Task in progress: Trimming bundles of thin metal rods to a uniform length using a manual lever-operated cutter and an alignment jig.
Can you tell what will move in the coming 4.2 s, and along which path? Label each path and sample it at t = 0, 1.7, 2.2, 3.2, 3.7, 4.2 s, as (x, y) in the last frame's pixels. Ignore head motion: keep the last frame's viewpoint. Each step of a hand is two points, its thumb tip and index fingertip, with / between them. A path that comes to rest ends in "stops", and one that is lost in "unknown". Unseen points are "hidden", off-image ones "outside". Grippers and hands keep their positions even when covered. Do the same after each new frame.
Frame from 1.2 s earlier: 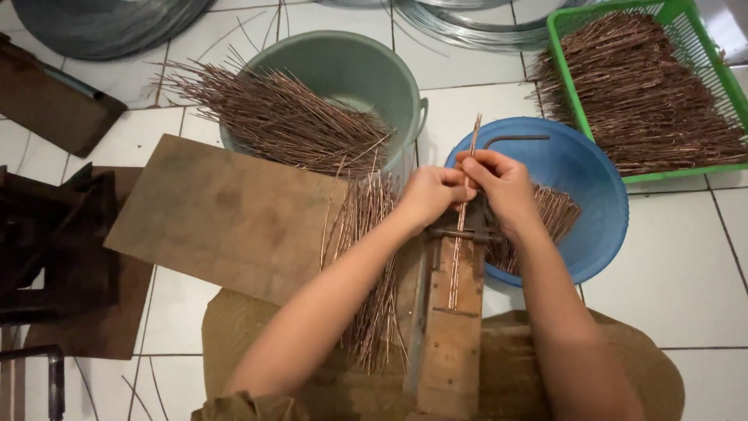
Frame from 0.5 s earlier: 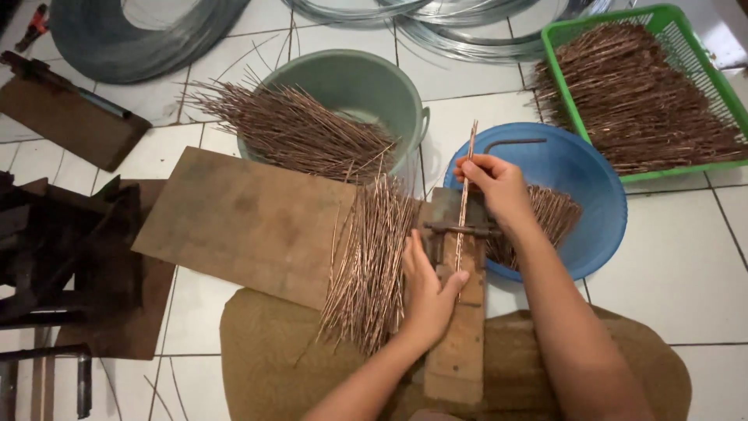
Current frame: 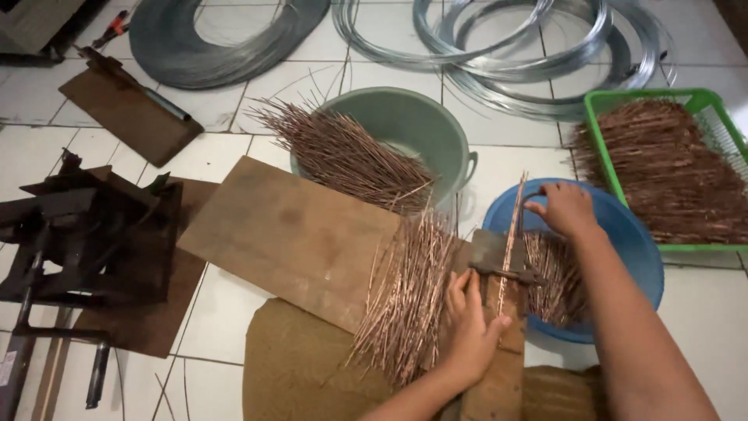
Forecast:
bent metal cutter lever: (527, 199) hidden (561, 188) (539, 216) stops
small bundle of copper rods: (510, 246) (510, 334) (506, 321) (510, 328) (540, 323) (572, 244)
left hand: (506, 317)/(474, 274) (525, 316)/(490, 272) (519, 317)/(474, 270) (510, 307)/(509, 309) (512, 312)/(505, 299) (540, 365)/(513, 291)

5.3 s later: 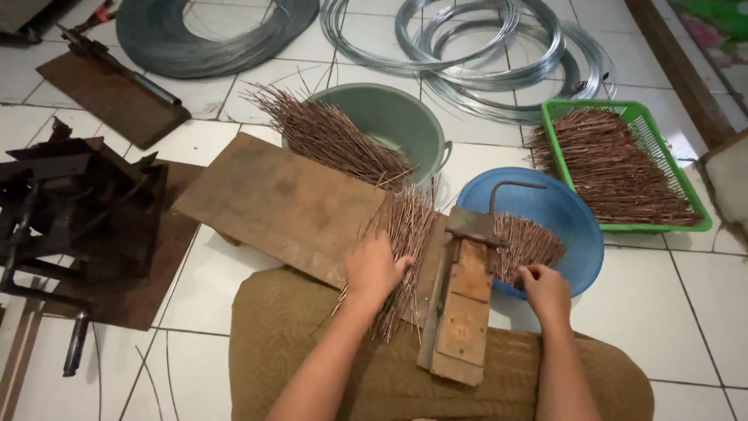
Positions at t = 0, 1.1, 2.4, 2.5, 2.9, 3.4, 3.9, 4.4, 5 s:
small bundle of copper rods: hidden (356, 247) (488, 291) (491, 303) (507, 240) (530, 217) (515, 143) (485, 183) (476, 221)
left hand: (408, 260)/(386, 246) (351, 255)/(359, 257) (491, 304)/(483, 258) (495, 316)/(481, 262) (510, 255)/(518, 213) (526, 219)/(536, 205) (524, 138)/(527, 129) (491, 167)/(493, 162) (484, 201)/(483, 193)
right hand: (521, 268)/(524, 271) (523, 272)/(524, 273) (514, 270)/(523, 259) (508, 273)/(503, 261) (497, 256)/(489, 250) (496, 255)/(487, 251) (490, 192)/(483, 188) (478, 206)/(472, 209) (481, 184)/(480, 180)

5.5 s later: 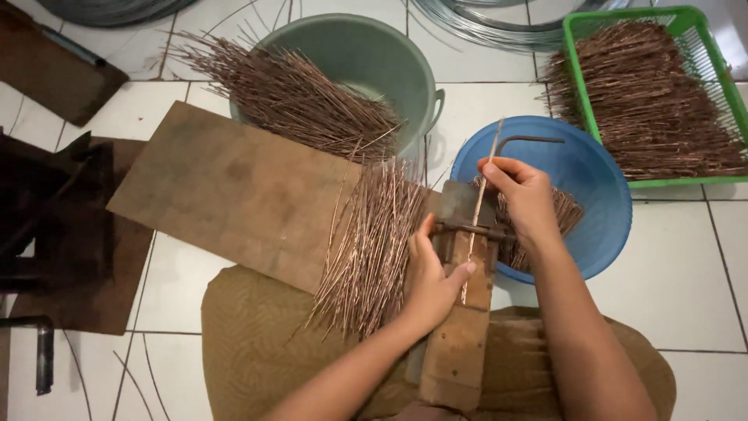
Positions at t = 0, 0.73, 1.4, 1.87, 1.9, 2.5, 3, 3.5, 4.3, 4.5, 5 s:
bent metal cutter lever: (503, 143) (502, 146) (562, 214) (537, 325) (536, 322) (587, 292) (530, 118) (505, 155) stops
small bundle of copper rods: (478, 210) (470, 223) (468, 273) (465, 294) (464, 294) (464, 297) (466, 296) (476, 264) (489, 247) (509, 199) hidden
left hand: (472, 271)/(430, 216) (464, 276)/(425, 225) (465, 264)/(428, 221) (470, 264)/(428, 222) (470, 265)/(428, 222) (470, 271)/(428, 228) (473, 274)/(428, 228) (475, 271)/(470, 272) (480, 268)/(465, 257) (487, 276)/(463, 257) (482, 274)/(457, 249)
right hand: (483, 167)/(482, 160) (494, 156)/(515, 142) (637, 273)/(711, 296) outside outside (712, 420)/(698, 396) (554, 112)/(562, 84) (542, 247)/(531, 259) (488, 273)/(495, 262) (502, 227)/(511, 217) (512, 241)/(519, 237)

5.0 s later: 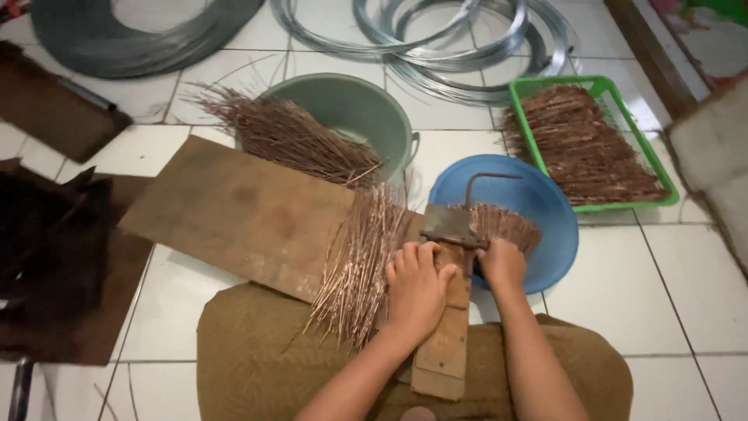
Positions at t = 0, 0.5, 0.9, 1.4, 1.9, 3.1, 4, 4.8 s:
small bundle of copper rods: hidden hidden hidden (337, 246) (320, 247) (428, 214) (435, 211) (450, 314)
left hand: (456, 268)/(435, 250) (366, 260)/(354, 252) (358, 258)/(355, 259) (340, 253)/(340, 247) (317, 244)/(317, 242) (434, 227)/(436, 209) (447, 231)/(449, 209) (466, 298)/(485, 283)
right hand: (481, 254)/(487, 250) (478, 249)/(487, 253) (478, 249)/(485, 251) (477, 251)/(484, 251) (476, 250)/(482, 249) (496, 235)/(487, 232) (453, 276)/(452, 265) (518, 256)/(510, 260)

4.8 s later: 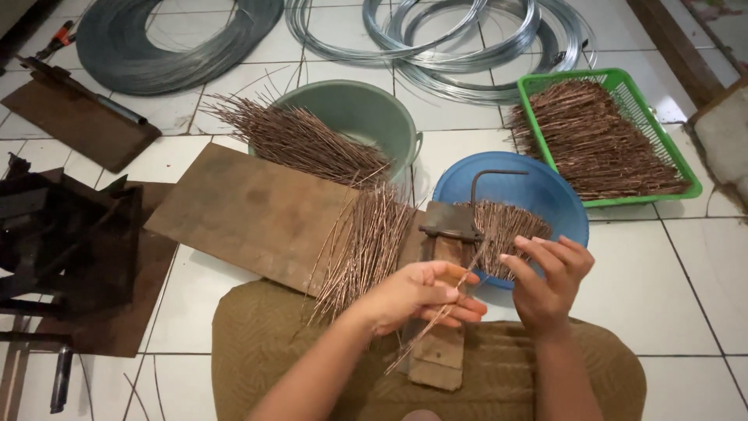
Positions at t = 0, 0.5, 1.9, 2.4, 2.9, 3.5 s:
small bundle of copper rods: (442, 310) (436, 325) (492, 202) (470, 163) (456, 204) (452, 218)
left hand: (457, 294)/(477, 279) (455, 309)/(477, 297) (480, 210)/(487, 197) (481, 150)/(479, 143) (460, 200)/(459, 192) (454, 262)/(414, 222)
right hand: (511, 253)/(503, 257) (495, 259)/(483, 261) (467, 244)/(466, 248) (456, 194)/(452, 192) (466, 178)/(460, 179) (450, 192)/(452, 187)

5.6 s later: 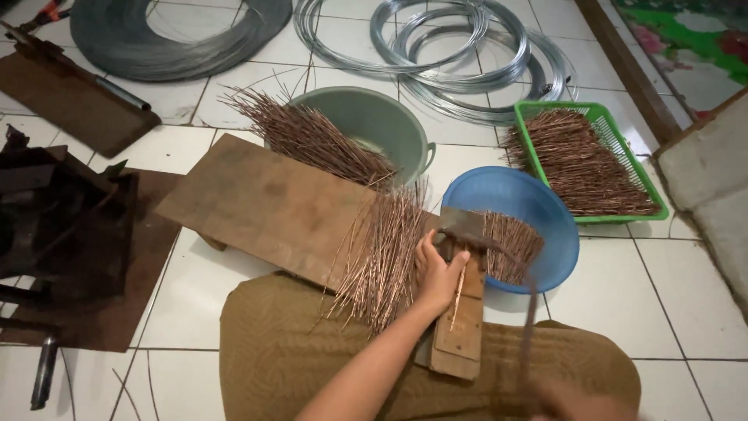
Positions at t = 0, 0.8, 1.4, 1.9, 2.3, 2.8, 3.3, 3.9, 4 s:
small bundle of copper rods: (459, 289) (466, 284) (465, 282) (466, 246) (527, 231) hidden hidden hidden hidden
left hand: (470, 258)/(434, 234) (472, 255)/(435, 237) (467, 255)/(437, 238) (468, 250)/(442, 241) (468, 262)/(435, 244) (380, 253)/(371, 255) (378, 252)/(373, 252) (374, 238)/(370, 229) (374, 236)/(370, 229)

